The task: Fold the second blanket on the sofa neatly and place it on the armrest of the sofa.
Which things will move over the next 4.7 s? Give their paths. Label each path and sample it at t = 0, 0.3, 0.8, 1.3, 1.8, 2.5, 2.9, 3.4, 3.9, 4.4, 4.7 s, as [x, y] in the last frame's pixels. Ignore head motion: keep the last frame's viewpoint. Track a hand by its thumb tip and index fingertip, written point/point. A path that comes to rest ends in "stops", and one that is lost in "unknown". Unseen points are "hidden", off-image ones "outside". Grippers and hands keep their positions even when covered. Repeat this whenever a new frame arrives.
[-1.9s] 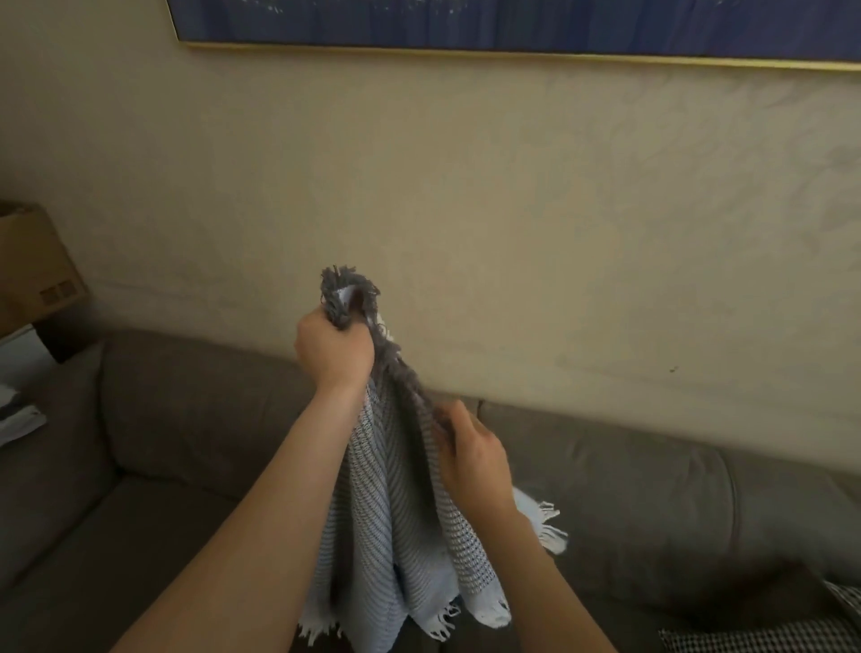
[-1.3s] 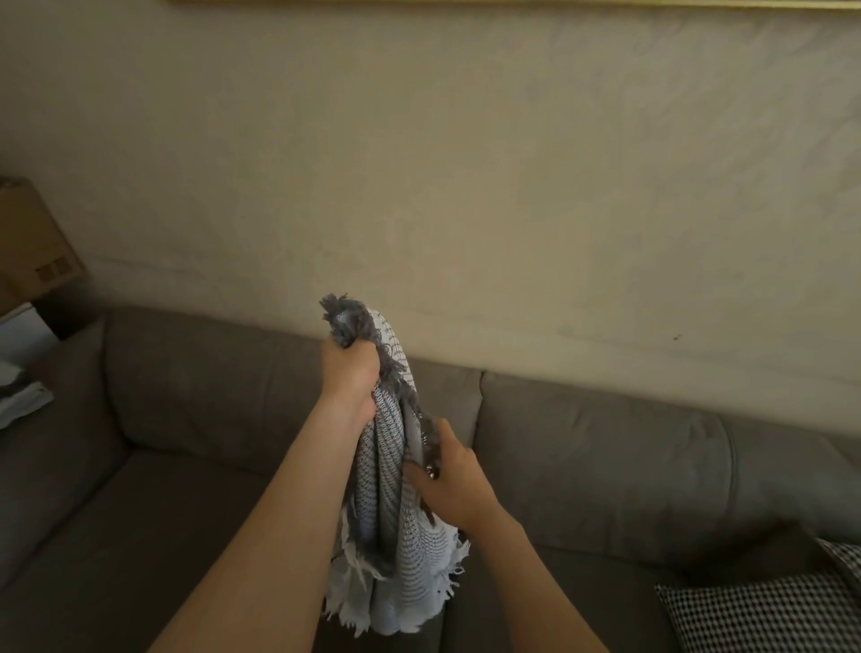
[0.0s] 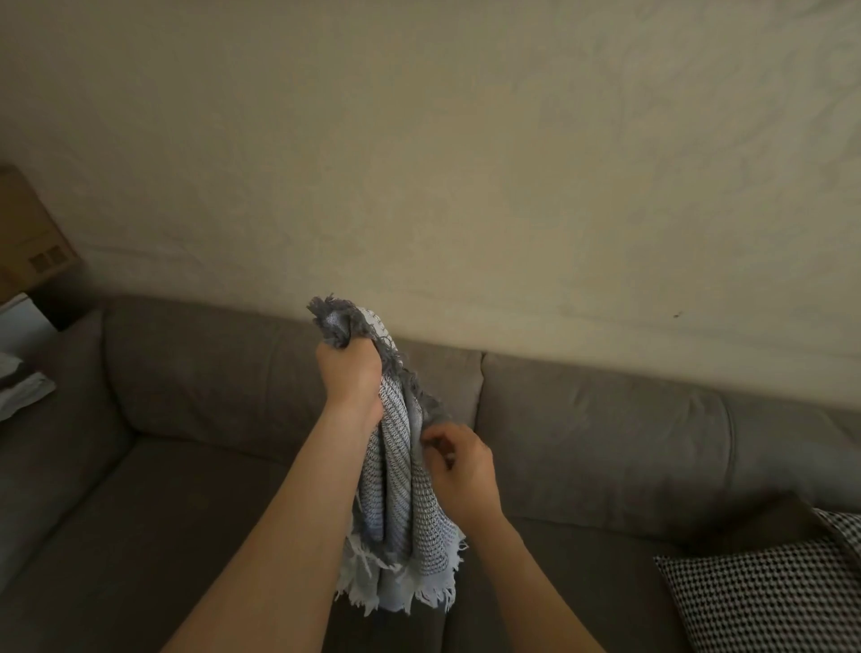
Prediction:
grey and white woven blanket with fringe: [397, 471] [394, 473] [392, 458] [404, 456] [401, 454] [410, 454] [407, 457] [424, 458] [477, 466] [501, 519] [527, 528]
left hand: [362, 338]/[361, 338] [363, 336]/[367, 333] [365, 325]/[364, 321] [365, 333]/[363, 325] [366, 326]/[365, 317] [356, 331]/[352, 326] [351, 325]/[352, 325] [356, 313]/[366, 331] [391, 363]/[390, 376] [532, 433]/[527, 441] [547, 442]/[544, 439]
right hand: [431, 450]/[423, 443] [411, 440]/[415, 435] [408, 474]/[429, 480] [471, 479]/[478, 486] [459, 458]/[452, 433] [495, 450]/[478, 433] [476, 468]/[481, 473] [510, 458]/[516, 463] [606, 356]/[594, 372] [533, 430]/[535, 376] [539, 436]/[551, 463]

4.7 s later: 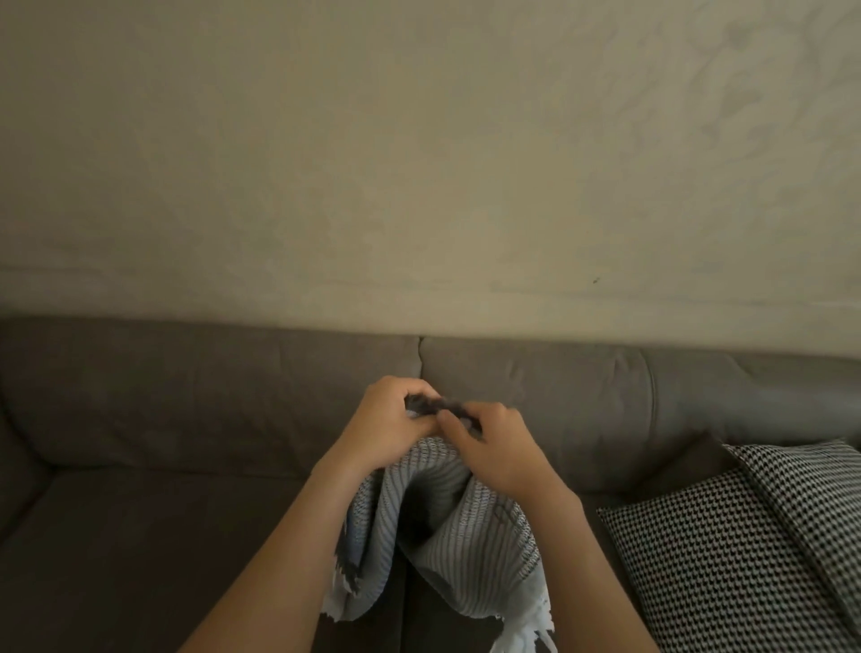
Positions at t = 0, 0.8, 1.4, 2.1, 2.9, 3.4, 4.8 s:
grey and white woven blanket with fringe: [433, 509] [501, 508] [497, 541] [489, 511] [462, 534] [480, 516] [479, 537]
left hand: [452, 420]/[447, 417] [439, 419]/[449, 424] [482, 421]/[488, 439] [409, 431]/[440, 417] [464, 415]/[458, 420] [427, 390]/[442, 409] [463, 438]/[472, 438]
right hand: [441, 416]/[455, 441] [587, 361]/[586, 364] [502, 433]/[480, 402] [513, 383]/[543, 401] [482, 411]/[469, 408] [504, 397]/[524, 421] [472, 430]/[484, 405]

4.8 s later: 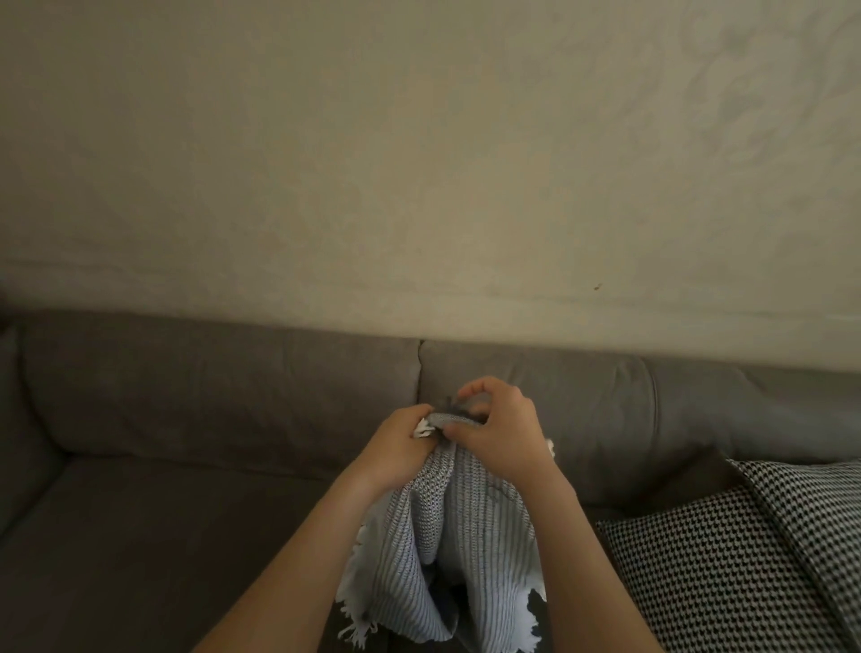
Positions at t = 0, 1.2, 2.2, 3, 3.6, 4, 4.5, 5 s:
grey and white woven blanket with fringe: [447, 532] [434, 516] [424, 532] [421, 524] [423, 528] [422, 531] [423, 531] [439, 516]
left hand: [439, 434]/[448, 434] [379, 391]/[378, 384] [427, 402]/[419, 419] [429, 392]/[439, 399] [429, 397]/[437, 407] [428, 395]/[433, 405] [430, 391]/[445, 403] [443, 428]/[424, 443]
right hand: [446, 426]/[459, 401] [461, 399]/[463, 403] [439, 405]/[435, 402] [432, 407]/[422, 390] [438, 402]/[447, 425] [437, 403]/[430, 419] [452, 416]/[429, 414] [464, 375]/[468, 372]

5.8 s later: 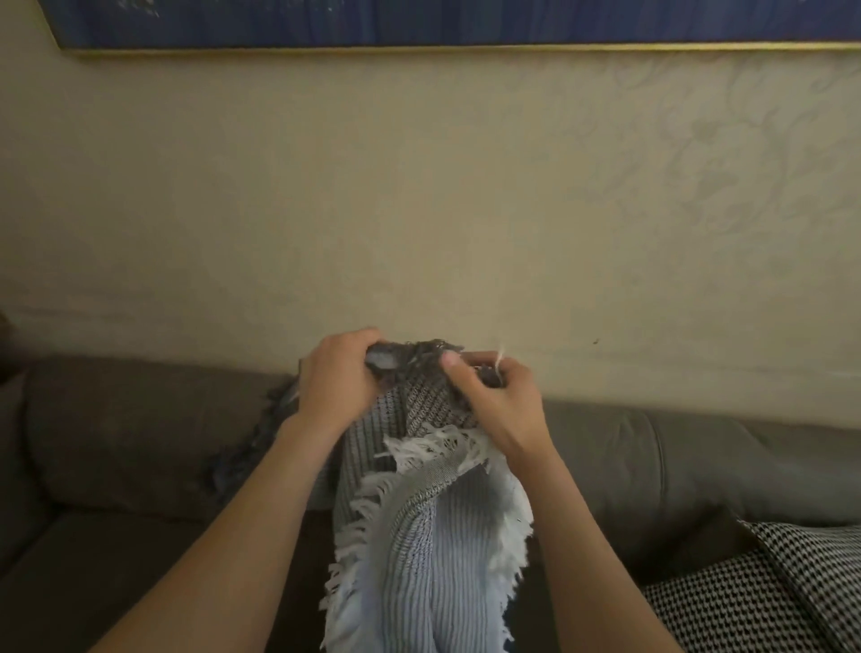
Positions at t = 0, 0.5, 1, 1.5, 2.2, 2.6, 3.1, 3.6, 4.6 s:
grey and white woven blanket with fringe: [417, 498] [391, 499] [445, 500] [425, 499] [445, 493] [443, 492] [435, 493] [415, 493] [375, 446]
left hand: [387, 374]/[384, 367] [367, 393]/[362, 374] [351, 448]/[345, 434] [350, 410]/[360, 400] [318, 433]/[320, 443] [335, 441]/[348, 424] [351, 417]/[326, 431] [318, 400]/[307, 361] [285, 304]/[285, 284]
right hand: [445, 355]/[452, 368] [454, 379]/[462, 381] [461, 362]/[450, 370] [483, 360]/[486, 374] [530, 356]/[552, 371] [523, 359]/[534, 367] [539, 362]/[550, 370] [515, 371]/[523, 389] [454, 419]/[468, 416]

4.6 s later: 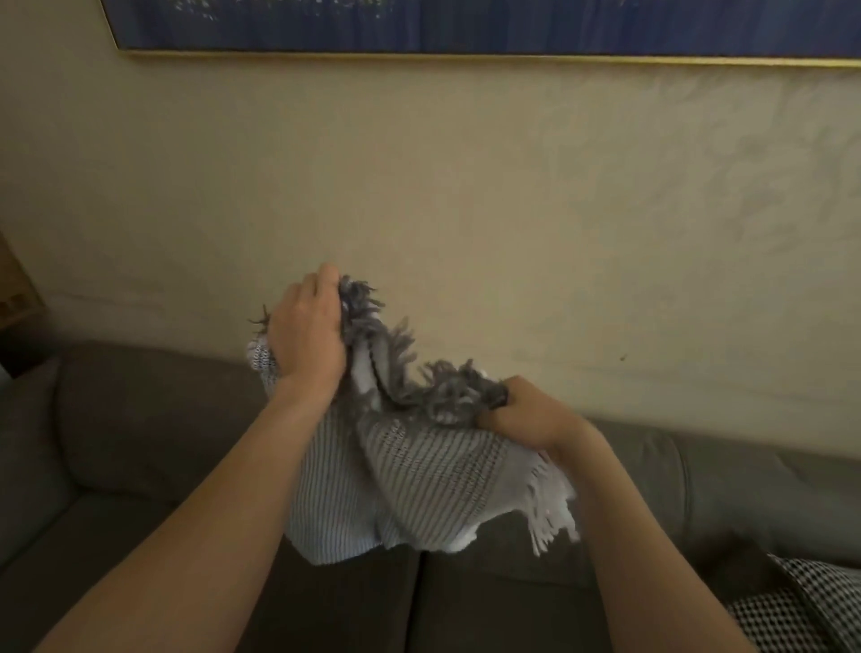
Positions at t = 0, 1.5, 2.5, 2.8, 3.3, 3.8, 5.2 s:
grey and white woven blanket with fringe: [404, 451] [426, 514] [448, 477] [444, 458] [396, 418] [397, 445] [402, 452]
left hand: [322, 303]/[323, 284] [347, 411]/[336, 424] [408, 379]/[408, 395] [374, 317]/[384, 321] [350, 289]/[369, 276] [351, 304]/[366, 284] [334, 317]/[342, 299]
right hand: [484, 429]/[499, 427] [473, 396]/[502, 423] [478, 350]/[475, 339] [463, 365]/[478, 371] [474, 372]/[461, 333] [398, 378]/[455, 394] [454, 374]/[467, 375]

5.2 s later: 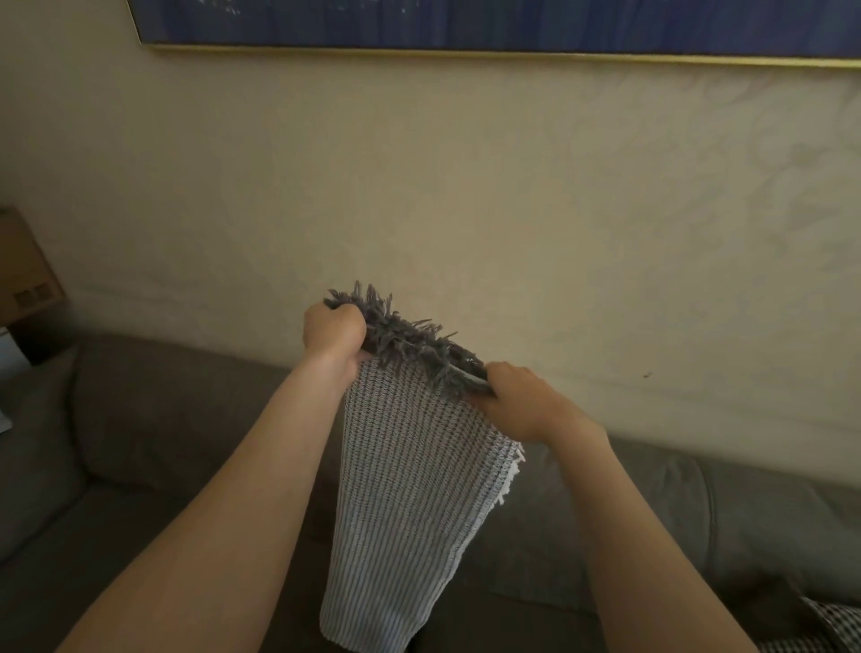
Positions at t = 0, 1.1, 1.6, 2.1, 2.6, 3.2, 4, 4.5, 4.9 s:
grey and white woven blanket with fringe: [410, 474] [478, 544] [511, 532] [448, 529] [423, 478] [476, 618] [440, 548] [455, 484] [468, 533]
left hand: [345, 326]/[354, 307] [480, 464]/[484, 399] [492, 484]/[475, 523] [434, 453]/[439, 444] [356, 403]/[380, 405] [453, 526]/[449, 473] [390, 445]/[394, 429] [378, 471]/[387, 459] [466, 527]/[434, 500]
right hand: [470, 392]/[484, 394] [488, 350]/[491, 360] [502, 323]/[512, 298] [474, 528]/[497, 464] [492, 544]/[488, 515] [453, 493]/[444, 474] [465, 555]/[490, 547] [560, 486]/[564, 446] [538, 440]/[516, 390]

